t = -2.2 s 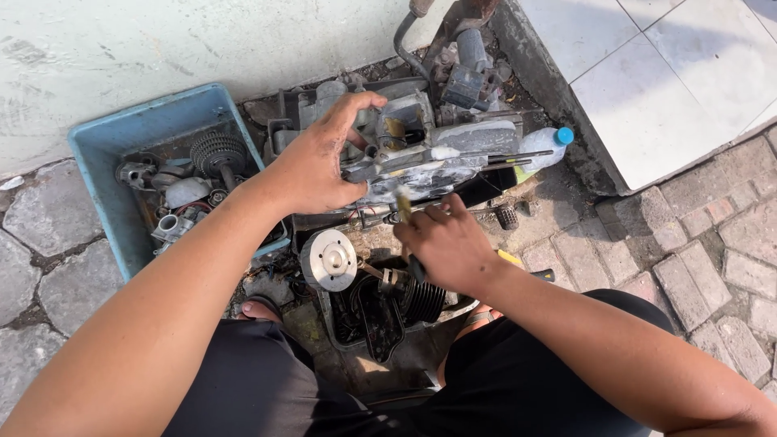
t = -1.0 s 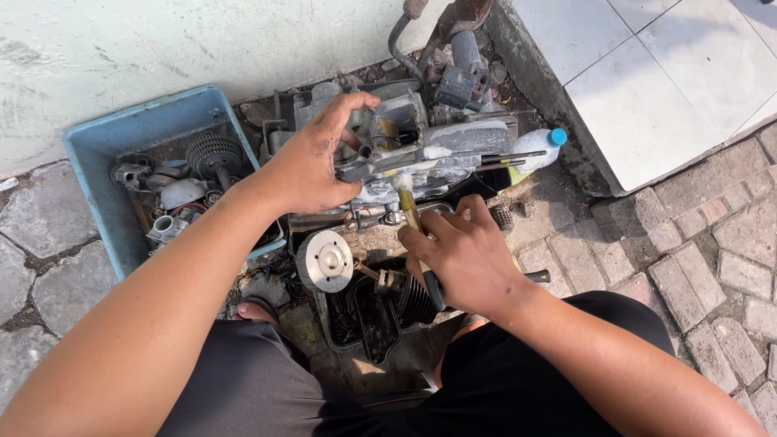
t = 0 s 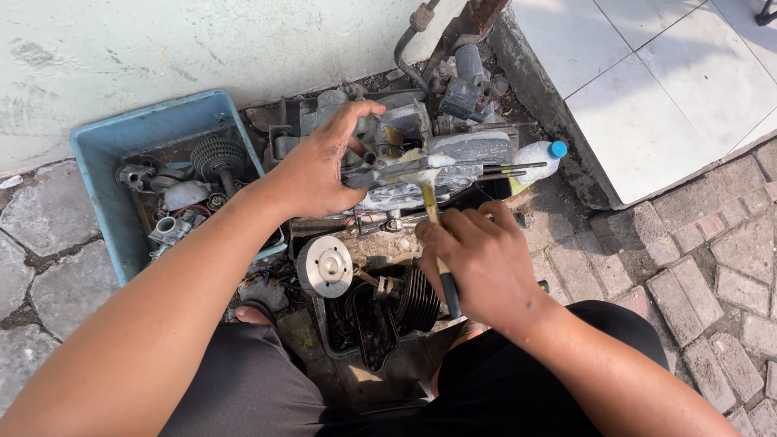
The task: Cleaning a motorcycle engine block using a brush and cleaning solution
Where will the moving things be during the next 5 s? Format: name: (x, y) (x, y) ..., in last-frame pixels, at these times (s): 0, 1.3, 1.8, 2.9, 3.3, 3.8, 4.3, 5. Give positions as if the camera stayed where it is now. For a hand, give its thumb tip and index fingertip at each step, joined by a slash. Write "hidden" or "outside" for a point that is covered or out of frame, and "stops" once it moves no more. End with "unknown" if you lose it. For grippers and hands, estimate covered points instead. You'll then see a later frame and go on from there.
paintbrush with yellow and black handle: (439, 246) (501, 220) (487, 218) (485, 218) (466, 235) (462, 239) (435, 256) (428, 246)
right hand: (430, 247)/(426, 237) (489, 207)/(478, 204) (476, 215)/(473, 207) (472, 214)/(470, 212) (450, 238)/(451, 235) (449, 241)/(447, 235) (425, 263)/(415, 253) (414, 251)/(415, 256)

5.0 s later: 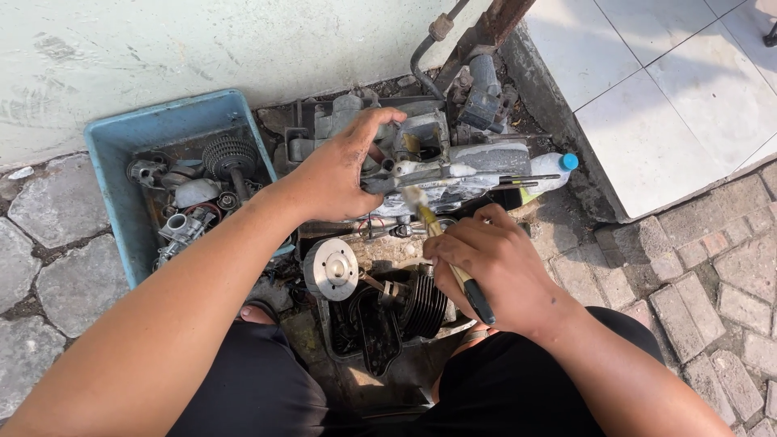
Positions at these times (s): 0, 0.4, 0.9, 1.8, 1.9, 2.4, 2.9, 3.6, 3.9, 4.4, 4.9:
paintbrush with yellow and black handle: (447, 252) (418, 236) (418, 243) (475, 249) (449, 252) (438, 253) (455, 238) (386, 252) (403, 252) (396, 251) (380, 269)
right hand: (433, 257)/(433, 262) (413, 246)/(406, 243) (412, 250)/(408, 245) (461, 249)/(459, 243) (440, 264)/(441, 261) (428, 260)/(427, 248) (453, 251)/(449, 244) (392, 279)/(383, 265) (401, 272)/(399, 255) (382, 264)/(391, 251) (368, 273)/(369, 258)

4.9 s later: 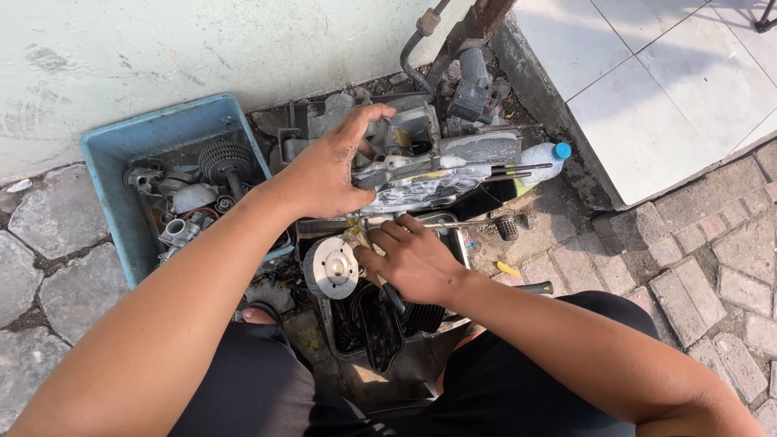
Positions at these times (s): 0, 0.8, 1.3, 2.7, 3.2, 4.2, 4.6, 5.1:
paintbrush with yellow and black handle: (375, 263) (374, 270) (381, 250) (434, 227) (421, 225) (436, 230) (444, 229) (390, 254)
right hand: (363, 268)/(364, 253) (362, 272)/(361, 257) (387, 270)/(378, 253) (433, 251)/(428, 245) (432, 245)/(418, 232) (441, 244)/(435, 241) (459, 248)/(446, 229) (385, 261)/(387, 252)

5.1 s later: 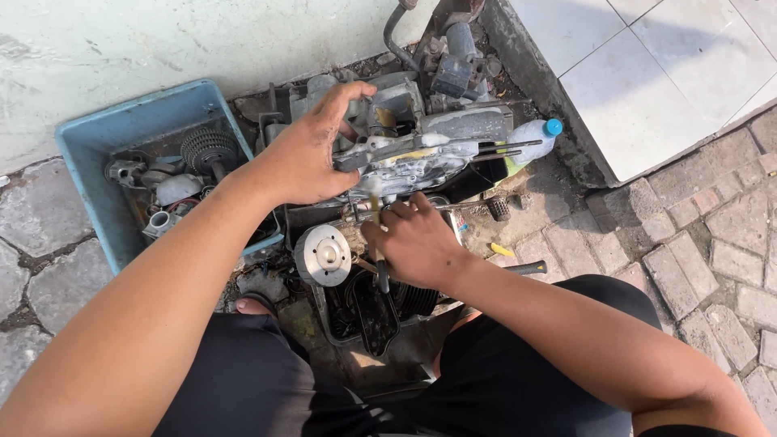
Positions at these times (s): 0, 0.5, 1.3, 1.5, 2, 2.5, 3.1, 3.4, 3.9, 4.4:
paintbrush with yellow and black handle: (379, 238) (385, 220) (414, 226) (418, 221) (415, 224) (427, 210) (424, 209) (426, 206) (404, 228) (442, 204)
right hand: (373, 245)/(375, 236) (378, 225)/(377, 216) (408, 226)/(403, 214) (410, 224)/(410, 214) (406, 232)/(408, 224) (421, 214)/(424, 205) (420, 209)/(418, 188) (420, 208)/(423, 200) (398, 237)/(403, 231) (433, 203)/(435, 199)

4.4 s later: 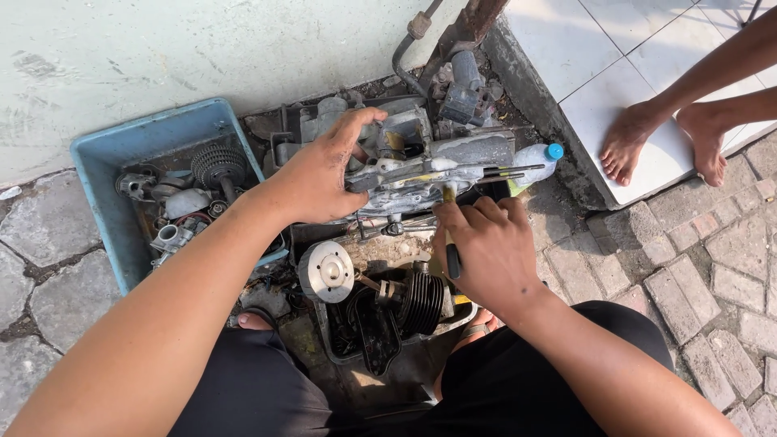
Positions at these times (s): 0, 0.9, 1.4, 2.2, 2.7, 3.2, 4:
paintbrush with yellow and black handle: (450, 226) (429, 228) (393, 249) (382, 256) (415, 228) (381, 253) (407, 238)
right hand: (442, 224)/(444, 220) (428, 251)/(424, 237) (382, 259)/(386, 243) (377, 274)/(382, 253) (413, 260)/(407, 227) (377, 266)/(384, 256) (404, 258)/(402, 244)

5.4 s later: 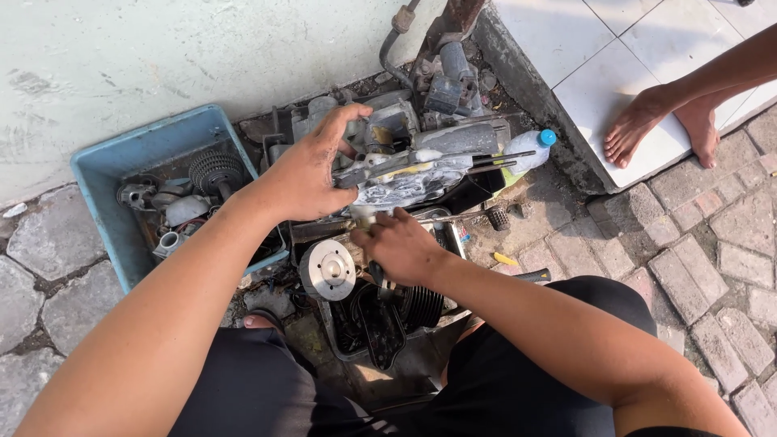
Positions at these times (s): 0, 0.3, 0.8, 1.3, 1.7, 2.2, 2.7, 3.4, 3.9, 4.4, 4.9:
paintbrush with yellow and black handle: (370, 246) (370, 252) (402, 232) (400, 236) (458, 226) (446, 235) (445, 225) (435, 223) (437, 222) (422, 240) (427, 227)
right hand: (379, 256)/(365, 246) (376, 259)/(364, 253) (400, 247)/(400, 245) (402, 237)/(393, 231) (437, 228)/(446, 218) (436, 235)/(435, 228) (444, 220)/(445, 216) (437, 232)/(434, 220) (430, 227)/(432, 219) (410, 233)/(411, 228) (423, 227)/(429, 223)

